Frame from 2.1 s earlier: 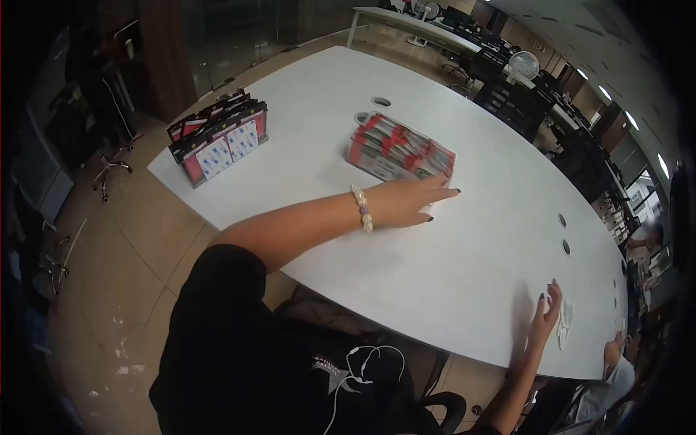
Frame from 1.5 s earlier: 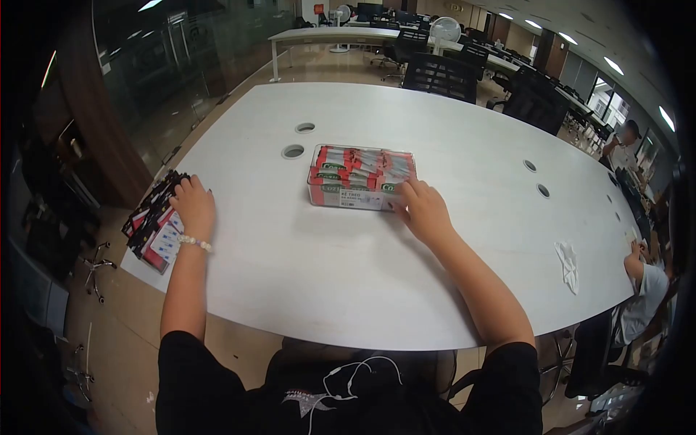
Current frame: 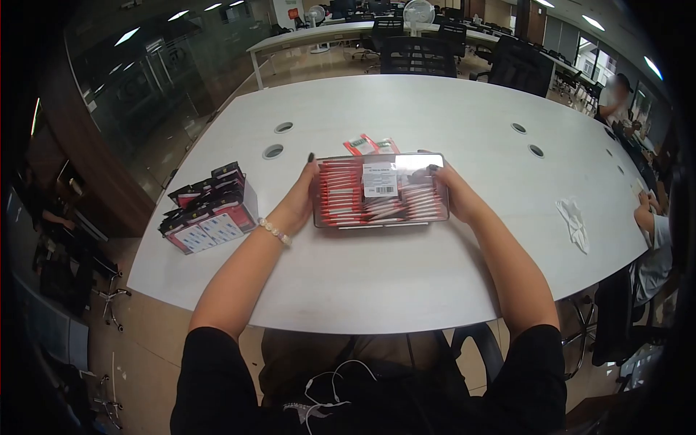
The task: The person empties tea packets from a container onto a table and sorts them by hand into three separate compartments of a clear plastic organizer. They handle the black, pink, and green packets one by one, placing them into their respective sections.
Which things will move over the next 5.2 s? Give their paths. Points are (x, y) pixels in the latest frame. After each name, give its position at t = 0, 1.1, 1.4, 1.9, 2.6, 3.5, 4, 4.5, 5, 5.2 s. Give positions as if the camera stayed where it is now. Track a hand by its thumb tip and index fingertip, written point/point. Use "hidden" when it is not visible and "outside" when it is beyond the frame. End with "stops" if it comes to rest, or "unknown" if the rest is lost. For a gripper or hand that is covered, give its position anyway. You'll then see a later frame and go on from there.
clear plastic container: (381, 190) (480, 136) (477, 145) (467, 146) stops
clear container with blue-patterned labels: (212, 221) (212, 221) (212, 221) (212, 221) (211, 229) (337, 181) (349, 107) (573, 177) (509, 222) (503, 204)
bunch of pink tea packets: (378, 194) (370, 193) (361, 198) (408, 214) stops
bunch of black and red packets: (204, 201) (204, 201) (204, 201) (204, 201) (205, 204) (342, 187) (334, 207) (356, 198) (360, 199) (362, 196)
left hand: (313, 157)/(338, 169) (353, 212)/(354, 182) (352, 224)/(337, 195) (332, 196)/(318, 158) (160, 231)/(174, 222) (282, 156)/(298, 154) (279, 160)/(285, 141) (341, 211)/(338, 175) (356, 219)/(364, 187) (351, 200)/(353, 168)
right hand: (433, 170)/(418, 158) (482, 159)/(490, 137) (463, 180)/(462, 156) (432, 184)/(427, 167) (212, 231)/(217, 221) (377, 158)/(375, 169) (409, 130)/(376, 137) (578, 226)/(599, 193) (527, 272)/(533, 240) (515, 249)/(522, 221)

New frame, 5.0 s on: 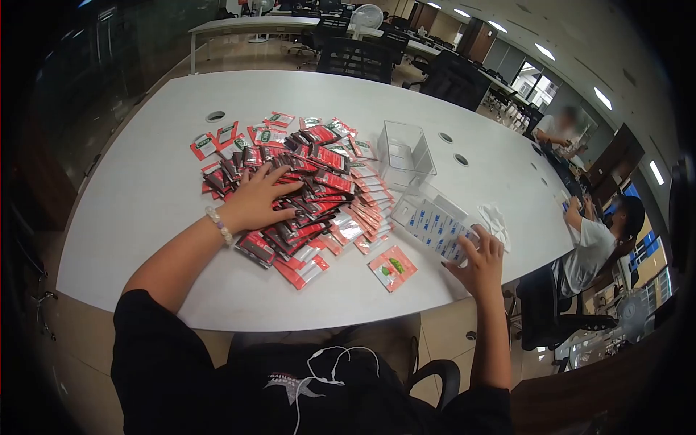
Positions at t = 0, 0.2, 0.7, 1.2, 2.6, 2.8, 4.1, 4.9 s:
clear container with blue-patterned labels: (437, 223) (430, 206) (429, 185) stops
bunch of pink tea packets: (348, 212) (348, 212) (330, 217) (277, 208) (339, 198) (339, 190) (272, 217) (250, 188)
bunch of black and red packets: (291, 196) (294, 193) (291, 196) (286, 190) (281, 190) (279, 189) (299, 183) (305, 169)
left hand: (290, 216)/(299, 185) (286, 196)/(290, 165) (244, 180)/(230, 149) (244, 169)/(237, 144) (211, 191)/(203, 162) (224, 188)/(220, 159) (249, 216)/(244, 172) (254, 217)/(253, 166)
right hand: (454, 267)/(461, 239) (442, 247)/(449, 222) (360, 240)/(354, 189) (333, 196)/(311, 172) (293, 252)/(268, 216) (302, 227)/(280, 206) (357, 240)/(359, 190) (300, 121)/(292, 121)

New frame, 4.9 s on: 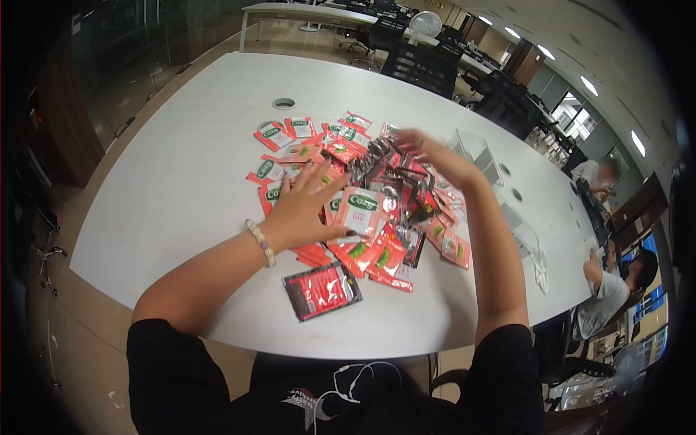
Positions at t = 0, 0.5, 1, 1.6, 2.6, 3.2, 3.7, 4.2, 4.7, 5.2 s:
bunch of pink tea packets: (348, 207) (337, 190) (342, 212) (319, 187) (325, 216) (340, 232) (343, 245) (353, 248) (362, 252) (342, 226)
bunch of black and red packets: (397, 190) (394, 178) (374, 204) (383, 199) (374, 209) (369, 215) (378, 217) (394, 205) (407, 218) (403, 219)
left hand: (338, 235)/(345, 177) (349, 238)/(352, 179) (349, 230)/(338, 151) (269, 161)/(250, 126) (307, 131)/(290, 127) (352, 168)/(340, 139) (379, 172)/(373, 164) (393, 145)/(391, 122) (385, 133)/(381, 118) (258, 212)/(255, 173)
right hand: (414, 143)/(395, 136) (398, 138)/(400, 135) (380, 184)/(366, 166) (386, 102)/(395, 107) (327, 150)/(332, 118) (397, 228)/(396, 202) (379, 258)/(378, 199) (393, 225)/(404, 182) (424, 202)/(420, 181) (360, 316)/(352, 263)

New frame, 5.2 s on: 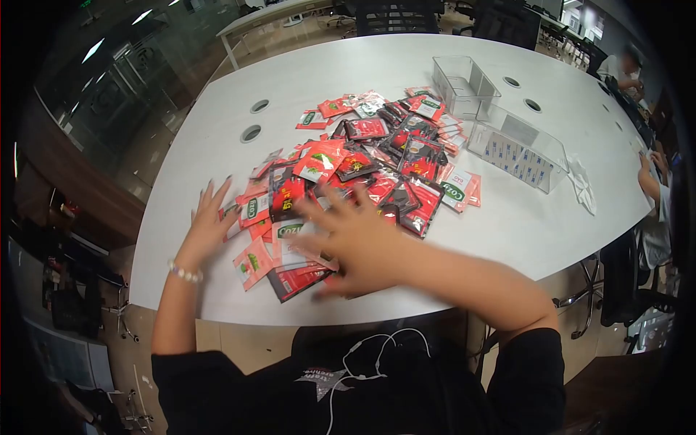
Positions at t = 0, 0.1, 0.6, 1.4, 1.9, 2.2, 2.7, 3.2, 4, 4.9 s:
bunch of pink tea packets: (299, 201) (304, 198) (329, 213) (335, 188) (314, 196) (340, 172) (326, 171) (337, 147) (332, 184) (327, 192)
bunch of black and red packets: (364, 174) (364, 183) (389, 176) (383, 173) (359, 207) (338, 224) (325, 203) (335, 174) (330, 156) (351, 174)
left hand: (236, 213)/(227, 182) (233, 221)/(223, 192) (282, 168)/(271, 144) (339, 250)/(344, 181) (329, 237)/(302, 153) (302, 213)/(275, 154) (265, 185)/(245, 142) (304, 181)/(306, 147) (296, 160)/(284, 127) (302, 171)/(279, 133)
right hand: (322, 285)/(289, 235) (321, 312)/(278, 274) (368, 203)/(343, 167) (411, 133)/(419, 115) (337, 148)/(325, 136) (314, 216)/(293, 187) (369, 291)/(346, 247) (382, 225)/(354, 165) (330, 131)/(301, 111) (300, 120)/(298, 106)

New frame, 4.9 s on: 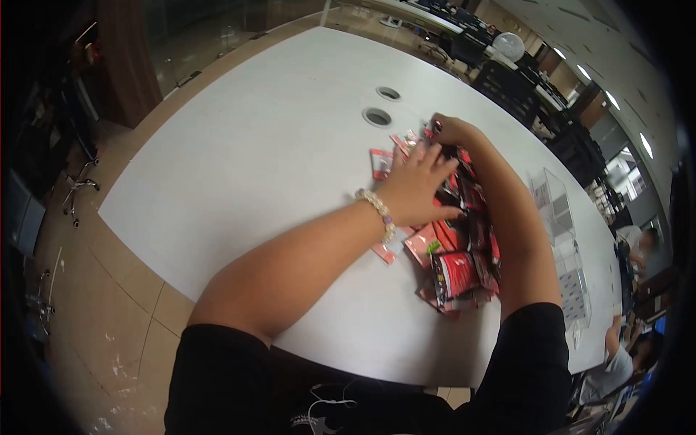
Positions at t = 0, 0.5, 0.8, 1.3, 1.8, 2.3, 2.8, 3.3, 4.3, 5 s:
bunch of pink tea packets: (430, 234) (440, 245) (473, 221) (468, 211) (490, 219) (466, 199) (467, 217) (443, 252) (472, 260) (475, 277)
bunch of black and red packets: (465, 234) (483, 246) (492, 249) (482, 238) (502, 254) (470, 242) (475, 251) (461, 248) (485, 220) (501, 250)
left hand: (451, 212)/(452, 158) (449, 188)/(453, 129) (449, 231)/(477, 190) (454, 237)/(477, 193) (475, 237)/(491, 159) (454, 239)/(483, 202) (448, 241)/(472, 204) (429, 221)/(453, 171) (495, 194)/(490, 177) (473, 203)/(461, 164)
right hand: (432, 143)/(431, 126) (480, 188)/(467, 161) (523, 227)/(521, 165) (509, 206)/(509, 181) (511, 229)/(505, 190) (487, 144)/(501, 143) (485, 173)/(479, 151) (473, 232)/(483, 191) (497, 237)/(511, 196) (507, 262)/(519, 227)

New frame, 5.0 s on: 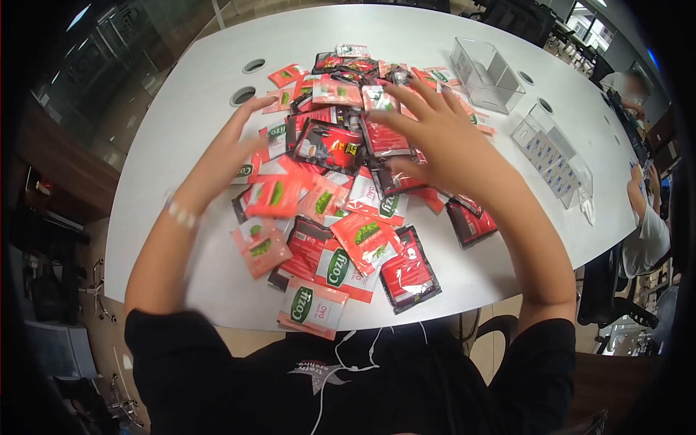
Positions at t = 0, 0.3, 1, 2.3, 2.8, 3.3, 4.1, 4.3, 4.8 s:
bunch of pink tea packets: (343, 201) (339, 204) (363, 177) (404, 140) (400, 138) (384, 142) (405, 117) (421, 142) (445, 159)
bunch of black and red packets: (364, 158) (365, 161) (384, 139) (356, 157) (351, 150) (355, 170) (353, 126) (361, 138) (367, 162)
left hand: (275, 138)/(276, 102) (296, 301)/(277, 220) (322, 124)/(302, 78) (291, 56)/(275, 57) (352, 52)/(360, 56) (307, 40)/(298, 53) (341, 23)/(354, 29) (349, 100)/(363, 100) (331, 58)/(323, 46)
right hand: (390, 166)/(374, 121) (375, 293)/(352, 235) (402, 160)/(386, 89) (427, 55)/(435, 57) (368, 63)/(363, 50) (374, 31)/(380, 32) (403, 52)/(383, 40) (425, 133)/(399, 118) (455, 84)/(457, 74)

